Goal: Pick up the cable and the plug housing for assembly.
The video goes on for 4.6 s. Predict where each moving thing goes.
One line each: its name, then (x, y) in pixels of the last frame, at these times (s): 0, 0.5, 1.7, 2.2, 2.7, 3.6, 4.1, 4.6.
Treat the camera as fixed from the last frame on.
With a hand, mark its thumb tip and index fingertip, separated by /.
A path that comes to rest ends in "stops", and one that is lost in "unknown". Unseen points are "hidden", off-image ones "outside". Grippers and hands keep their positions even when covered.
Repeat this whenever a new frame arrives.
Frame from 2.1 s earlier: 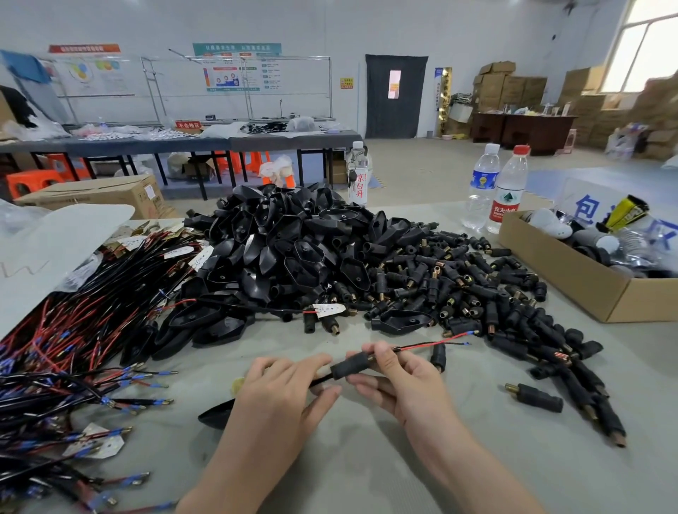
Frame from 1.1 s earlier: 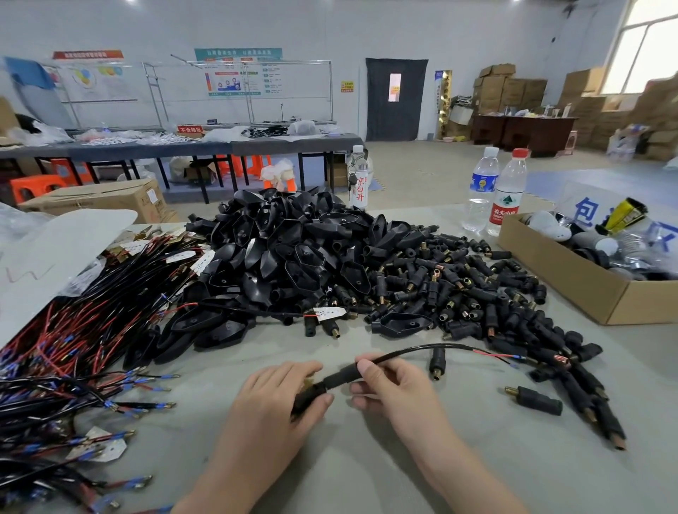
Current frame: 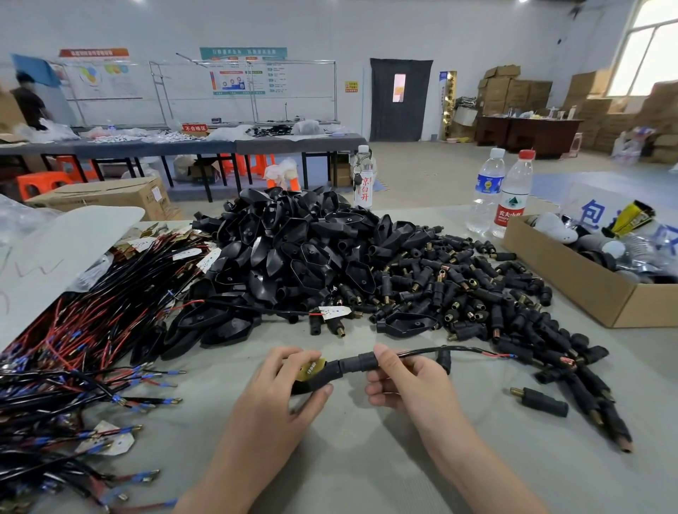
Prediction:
black housing with yellow board: (310, 380) (310, 380) (312, 386) (309, 384) (300, 377) (304, 370) (310, 372) outside
black rubber stem with brass tip: (360, 362) (357, 359) (356, 374) (345, 374) (342, 372) (348, 360) (354, 360) (78, 383)
black cable with red lead and LED board: (426, 350) (425, 344) (426, 350) (420, 357) (417, 359) (421, 340) (423, 345) (193, 370)
left hand: (328, 389)/(320, 359) (330, 387)/(320, 359) (333, 396)/(327, 365) (334, 391)/(326, 357) (319, 372)/(319, 344) (329, 372)/(314, 348) (334, 373)/(320, 352) (16, 410)/(31, 349)
right hand: (375, 346)/(366, 365) (374, 356)/(369, 348) (367, 375)/(361, 357) (351, 380)/(343, 360) (354, 380)/(354, 359) (406, 331)/(395, 340) (383, 346)/(376, 346) (136, 368)/(131, 373)

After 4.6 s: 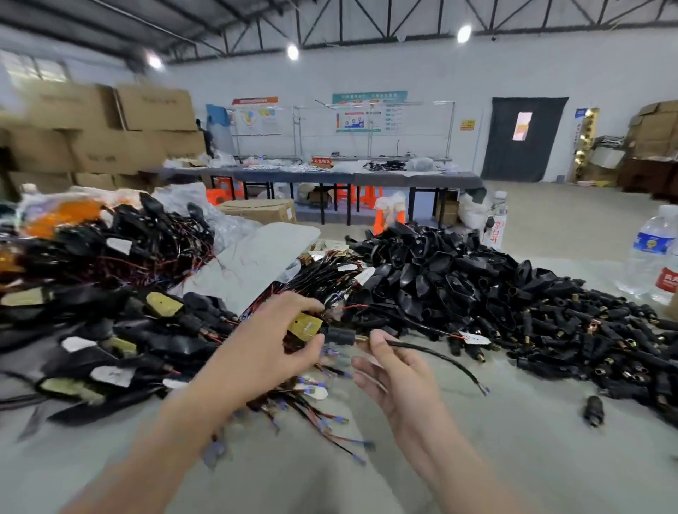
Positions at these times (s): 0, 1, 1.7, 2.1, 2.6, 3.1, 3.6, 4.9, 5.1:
black cable with red lead and LED board: (413, 323) (404, 320) (432, 273) (398, 310) (401, 346) (415, 348) (420, 388) (399, 364) (398, 364)
black plastic housing: (542, 367) (542, 367) (537, 361) (523, 371) (521, 386) (533, 387) (532, 390) (509, 376) (504, 377)
left hand: (322, 341)/(325, 309) (337, 303)/(340, 299) (403, 272)/(403, 268) (406, 309)/(414, 305) (421, 343)/(424, 352) (447, 353)/(446, 344) (484, 373)/(500, 373) (454, 351)/(459, 351) (455, 350)/(460, 355)
right hand: (370, 336)/(359, 340) (485, 357)/(471, 341) (524, 374)/(535, 347) (518, 378)/(522, 365) (512, 376)/(520, 377) (521, 390)/(528, 368) (528, 368)/(529, 358) (531, 371)/(523, 355) (526, 375)/(516, 355)

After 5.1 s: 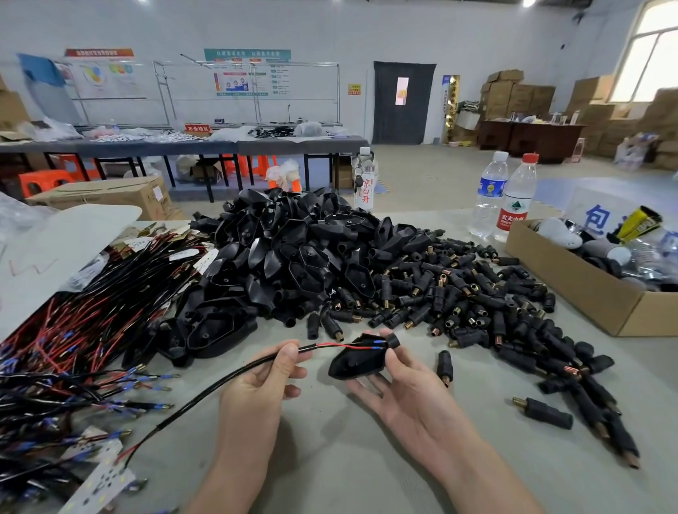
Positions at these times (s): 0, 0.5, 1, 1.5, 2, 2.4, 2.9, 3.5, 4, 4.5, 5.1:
black cable with red lead and LED board: (235, 374) (252, 367) (279, 362) (362, 339) (377, 343) (371, 347) (377, 349) (391, 345) (403, 334) (412, 339) (421, 336)
black plastic housing: (360, 358) (332, 364) (327, 365) (313, 357) (321, 368) (315, 367) (331, 373) (332, 369) (319, 369) (333, 368) (347, 378)
left hand: (291, 347)/(302, 349) (305, 354)/(312, 349) (318, 370)/(316, 345) (305, 368)/(317, 360) (312, 375)/(321, 377) (306, 371)/(313, 348) (325, 380)/(334, 379) (332, 380)/(332, 366) (311, 375)/(316, 350) (313, 373)/(321, 351) (320, 380)/(334, 376)
right hand: (377, 353)/(368, 332) (348, 373)/(341, 348) (373, 344)/(346, 341) (436, 323)/(413, 324) (459, 320)/(435, 319) (435, 326)/(417, 326) (416, 333)/(405, 328) (446, 331)/(439, 319) (473, 312)/(457, 295) (377, 340)/(364, 345) (377, 345)/(363, 353)

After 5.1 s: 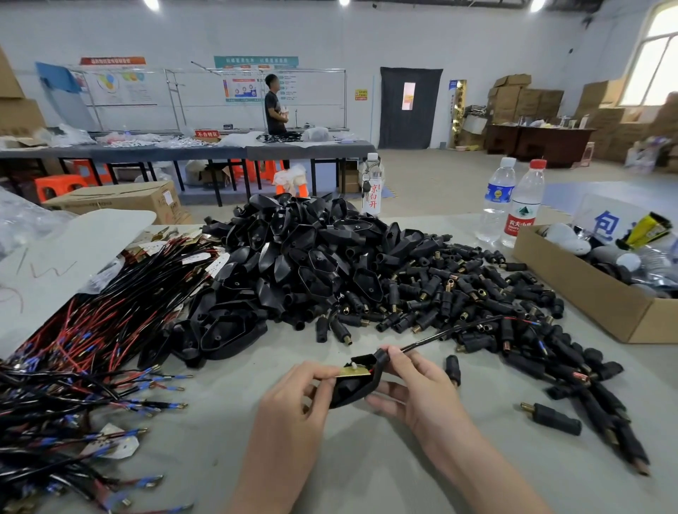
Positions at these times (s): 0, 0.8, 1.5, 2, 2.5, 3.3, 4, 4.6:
black cable with red lead and LED board: (429, 340) (430, 341) (351, 357) (352, 369) (351, 368) (267, 424) (264, 425) (254, 425)
black plastic housing: (356, 380) (351, 371) (241, 364) (245, 375) (231, 394) (195, 399) (194, 399) (186, 403)
black rubber stem with brass tip: (452, 370) (452, 370) hidden hidden hidden hidden (396, 362) (391, 363)
left hand: (329, 382)/(344, 378) (332, 379)/(351, 372) (224, 360)/(224, 342) (315, 374)/(314, 353) (321, 379)/(328, 373) (337, 378)/(346, 380) (337, 369)/(336, 391) (331, 368)/(329, 386)
right hand: (385, 348)/(372, 357) (385, 346)/(371, 349) (432, 333)/(417, 330) (434, 329)/(421, 331) (426, 330)/(412, 328) (413, 342)/(404, 331) (396, 357)/(386, 334) (396, 362)/(381, 330)

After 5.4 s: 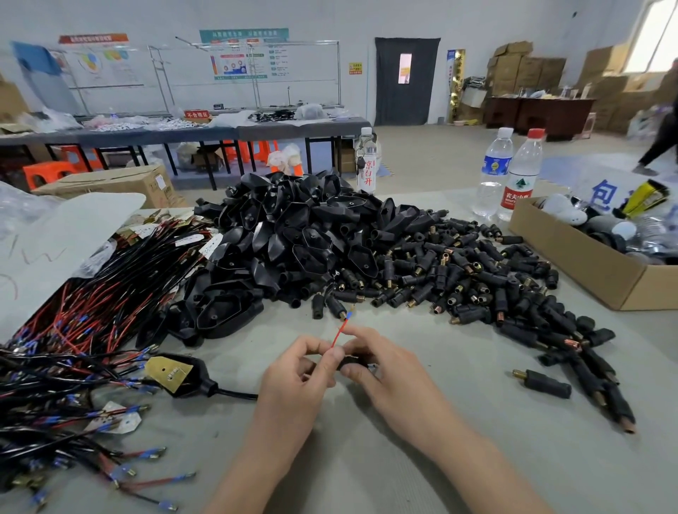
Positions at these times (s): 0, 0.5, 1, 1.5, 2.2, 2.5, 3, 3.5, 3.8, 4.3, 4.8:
black rubber stem with brass tip: (355, 362) (359, 368) (367, 349) (368, 347) (369, 347) (367, 346) (367, 347) (357, 350) stops
left hand: (338, 350)/(339, 353) (340, 346)/(348, 353) (326, 366)/(312, 381) (331, 372)/(323, 388) (327, 352)/(326, 371) (330, 350)/(327, 368) (331, 345)/(337, 369) (324, 343)/(330, 347) (337, 352)/(340, 359) (332, 352)/(333, 357) (332, 354)/(337, 351)
right hand: (343, 365)/(333, 329) (358, 371)/(346, 358) (379, 356)/(358, 344) (379, 354)/(358, 341) (379, 356)/(360, 344) (375, 352)/(358, 343) (371, 351)/(356, 344) (360, 353)/(346, 344) stops

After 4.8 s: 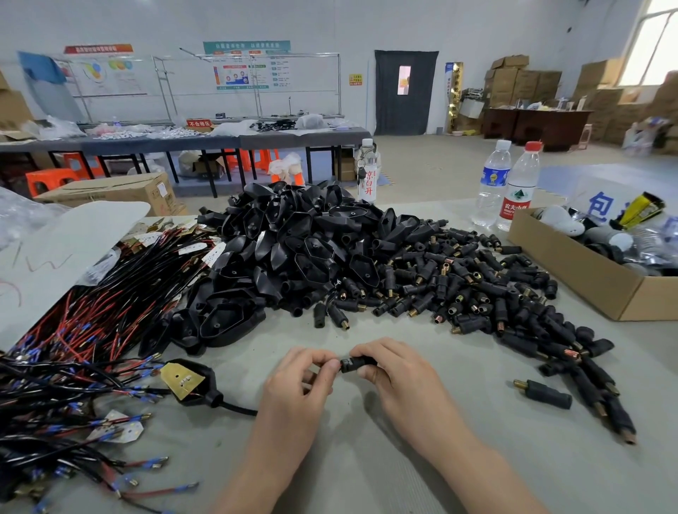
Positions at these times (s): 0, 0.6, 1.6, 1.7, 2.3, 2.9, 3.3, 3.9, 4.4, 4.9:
black cable with red lead and LED board: (254, 412) (256, 410) (257, 386) (257, 386) (333, 356) (341, 362) (347, 364) (342, 366) (395, 343) (412, 337)
black plastic housing: (193, 384) (192, 379) (189, 377) (189, 378) (221, 375) (223, 377) (223, 381) (238, 384) (248, 387) hidden
black rubber stem with brass tip: (358, 362) (358, 365) (342, 352) (344, 351) (372, 344) (376, 353) (378, 356) (367, 357) (369, 354) (373, 349)
left hand: (334, 364)/(340, 361) (349, 374)/(351, 360) (330, 367)/(334, 355) (331, 367)/(335, 354) (331, 363)/(332, 359) (336, 368)/(338, 367) (340, 369)/(342, 371) (344, 368)/(342, 369) (339, 370)/(339, 369) (331, 366)/(330, 363)
right hand: (362, 368)/(348, 357) (357, 371)/(345, 357) (397, 328)/(395, 319) (397, 327)/(400, 313) (392, 327)/(375, 330) (390, 331)/(378, 347) (390, 331)/(382, 348) (383, 337)/(370, 348) (385, 333)/(371, 343) (391, 334)/(376, 335)

